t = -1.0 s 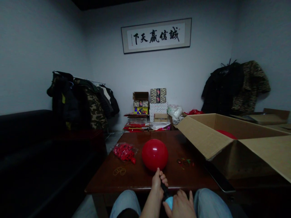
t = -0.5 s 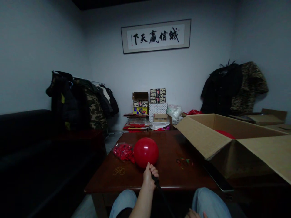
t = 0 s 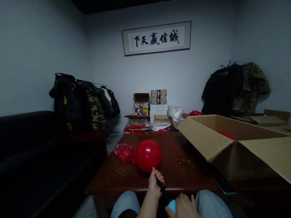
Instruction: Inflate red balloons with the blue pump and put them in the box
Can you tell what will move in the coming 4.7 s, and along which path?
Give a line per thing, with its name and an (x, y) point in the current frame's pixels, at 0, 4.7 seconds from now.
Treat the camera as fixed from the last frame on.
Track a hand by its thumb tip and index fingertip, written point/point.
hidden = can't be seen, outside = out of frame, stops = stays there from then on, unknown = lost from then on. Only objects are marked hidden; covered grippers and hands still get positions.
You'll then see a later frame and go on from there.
blue hand pump with black nozzle: (171, 205) (168, 199)
right hand: (168, 203)/(174, 201) (165, 196)/(171, 196)

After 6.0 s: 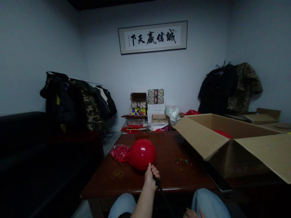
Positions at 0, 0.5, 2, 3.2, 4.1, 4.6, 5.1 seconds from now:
inflated red balloon: (143, 154) (152, 156) (144, 154) (132, 150) (142, 159) (145, 154) (144, 156)
blue hand pump with black nozzle: (169, 206) (169, 202) (175, 207) (178, 205) (167, 187) (166, 203) (169, 203)
left hand: (151, 162)/(152, 168) (157, 168)/(159, 174) (152, 158)/(153, 166) (142, 150)/(143, 159) (154, 158)/(156, 166) (150, 163)/(152, 169) (152, 165)/(155, 173)

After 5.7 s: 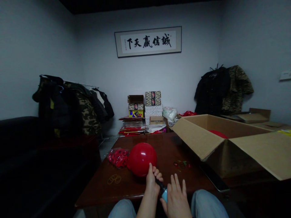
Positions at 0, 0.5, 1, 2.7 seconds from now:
inflated red balloon: (142, 159) (137, 154) (142, 152) (140, 160)
blue hand pump with black nozzle: (165, 194) (170, 208) (172, 206) (167, 205)
left hand: (150, 162)/(154, 170) (144, 159)/(146, 168) (149, 161)/(152, 170) (152, 168)/(153, 173)

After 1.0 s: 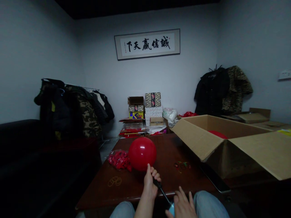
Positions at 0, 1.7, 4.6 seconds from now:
inflated red balloon: (142, 154) (141, 161) (142, 161)
left hand: (149, 162)/(152, 172) (153, 169)/(153, 174) (152, 167)/(154, 172)

